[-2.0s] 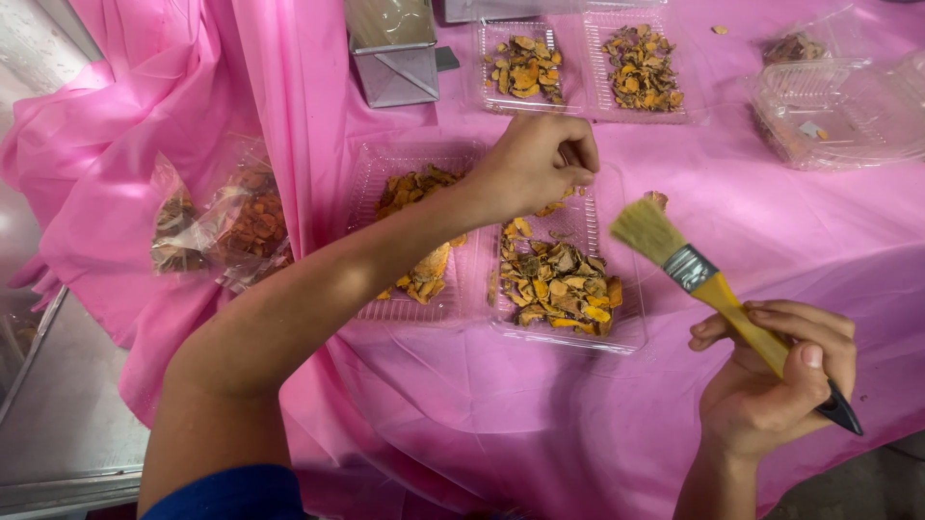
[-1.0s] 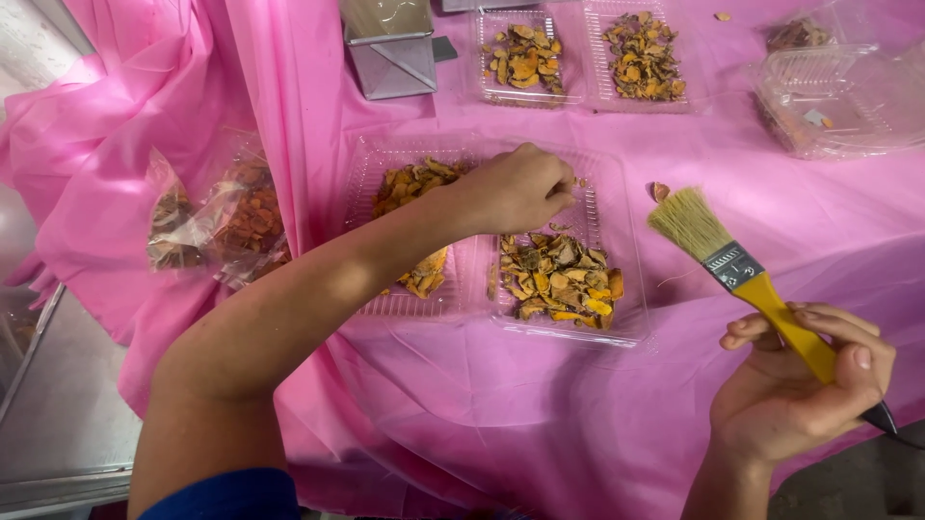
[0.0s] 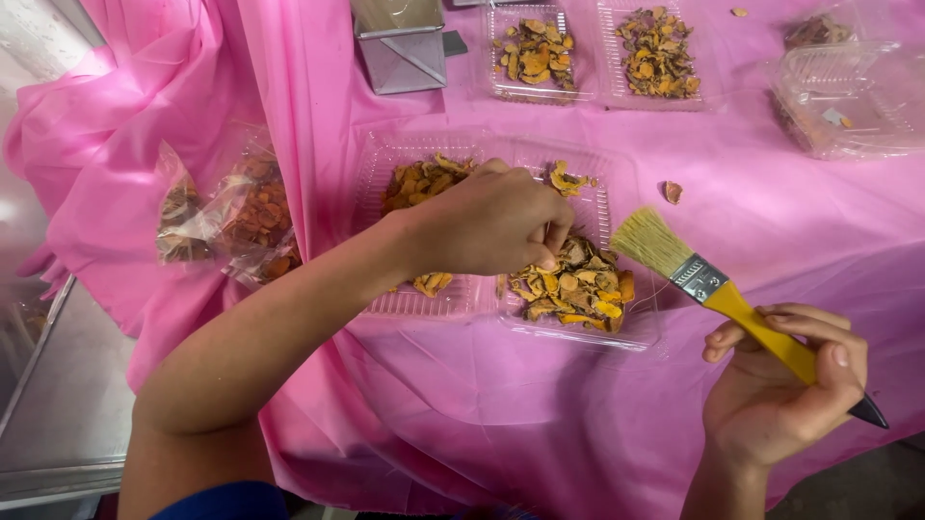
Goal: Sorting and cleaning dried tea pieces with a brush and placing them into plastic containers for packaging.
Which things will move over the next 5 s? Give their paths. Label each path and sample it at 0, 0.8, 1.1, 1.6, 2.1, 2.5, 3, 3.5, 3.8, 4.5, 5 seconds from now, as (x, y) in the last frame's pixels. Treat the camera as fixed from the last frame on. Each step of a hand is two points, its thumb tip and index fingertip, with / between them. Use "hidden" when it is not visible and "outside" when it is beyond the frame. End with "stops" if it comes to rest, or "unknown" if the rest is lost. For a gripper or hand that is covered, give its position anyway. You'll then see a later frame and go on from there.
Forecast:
yellow-handled paintbrush: (726, 299) (712, 329) (715, 328) (734, 328) (756, 334) (762, 335) (743, 345) (702, 345) (717, 343) (747, 326) (785, 333)
small dried tea slice: hidden (593, 230) (602, 225) (567, 153) hidden hidden hidden hidden hidden hidden hidden
pale beige dried tea slice: hidden hidden hidden hidden hidden hidden (589, 251) (600, 241) (610, 237) (625, 216) (568, 190)
left hand: (540, 249)/(539, 263) (583, 230)/(584, 235) (599, 233)/(597, 235) (548, 153)/(551, 167) (550, 192)/(566, 202) (557, 239)/(583, 262) (591, 244)/(598, 242) (602, 239)/(612, 240) (606, 236)/(618, 239) (621, 203)/(630, 194) (537, 159)/(557, 169)
right hand: (829, 350)/(772, 335) (820, 399)/(751, 371) (848, 383)/(784, 364) (850, 369)/(788, 360) (873, 377)/(806, 368) (877, 379)/(811, 366) (868, 395)/(803, 381) (811, 401)/(746, 384) (834, 408)/(764, 382) (867, 406)/(807, 370) (907, 423)/(836, 373)

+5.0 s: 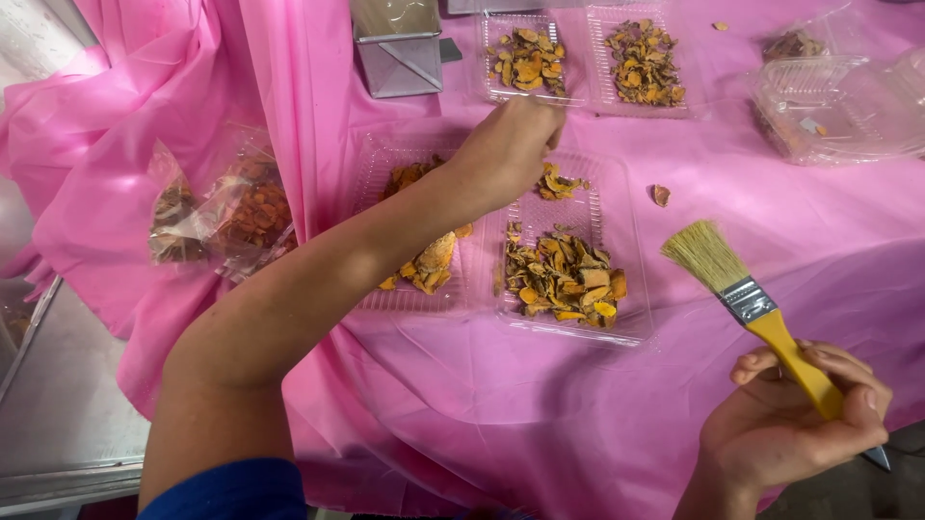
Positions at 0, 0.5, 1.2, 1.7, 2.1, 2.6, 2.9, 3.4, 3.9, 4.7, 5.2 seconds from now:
yellow-handled paintbrush: (767, 326) (770, 330) (690, 334) (712, 339) (700, 351) (789, 340) (772, 337) (763, 338) (749, 341) (707, 359) (714, 364)
pale beige dried tea slice: (562, 190) (520, 172) stops
round tan dried tea slice: (594, 277) (591, 276) (595, 245) (615, 248) (642, 223) (590, 178) (597, 186) stops
thin orange dried tea slice: hidden hidden hidden hidden hidden hidden hidden hidden (581, 244) (600, 246) (601, 201)
left hand: (530, 161)/(549, 170) (574, 262)/(593, 277) (588, 243)/(590, 246) (605, 242)/(615, 239) (637, 210)/(651, 200) (574, 156)/(591, 167) (573, 164)/(597, 167) (535, 239)/(560, 261) (572, 246)/(572, 254) (605, 260)/(605, 264) (596, 207)/(596, 215)
right hand: (882, 409)/(815, 364) (867, 393)/(816, 367) (776, 393)/(728, 370) (847, 435)/(794, 391) (829, 384)/(758, 377) (903, 411)/(841, 376) (889, 394)/(821, 375) (881, 390)/(814, 375) (869, 388)/(801, 375) (836, 426)/(763, 397) (841, 409)/(761, 383)

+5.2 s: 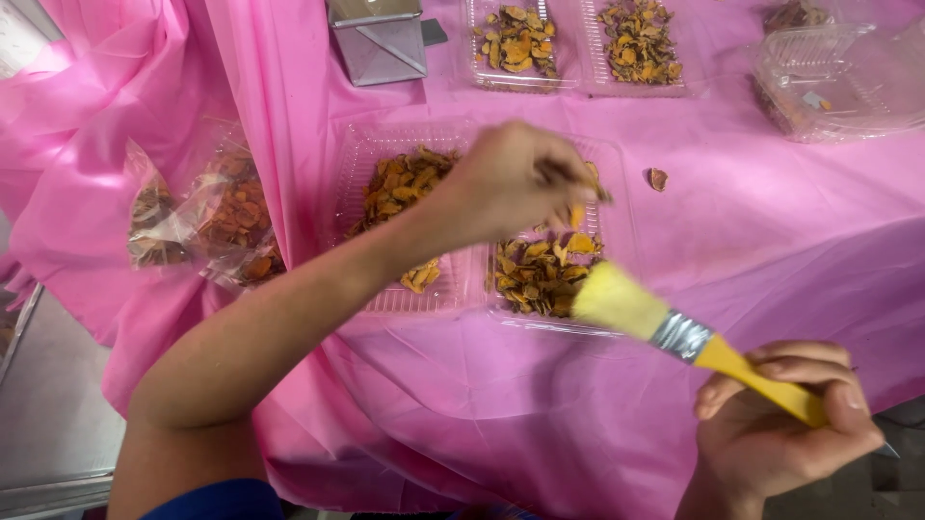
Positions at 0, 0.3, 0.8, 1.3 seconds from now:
yellow-handled paintbrush: (717, 357) (777, 347) (750, 349) (757, 350)
thin orange dried tea slice: (597, 189) (549, 161) (536, 159) (536, 159)
left hand: (591, 196)/(591, 204) (549, 144)/(537, 163) (527, 145)/(533, 136) (564, 268)/(569, 267)
right hand: (850, 401)/(766, 376) (895, 404)/(820, 382) (859, 401)/(795, 383) (866, 399)/(802, 382)

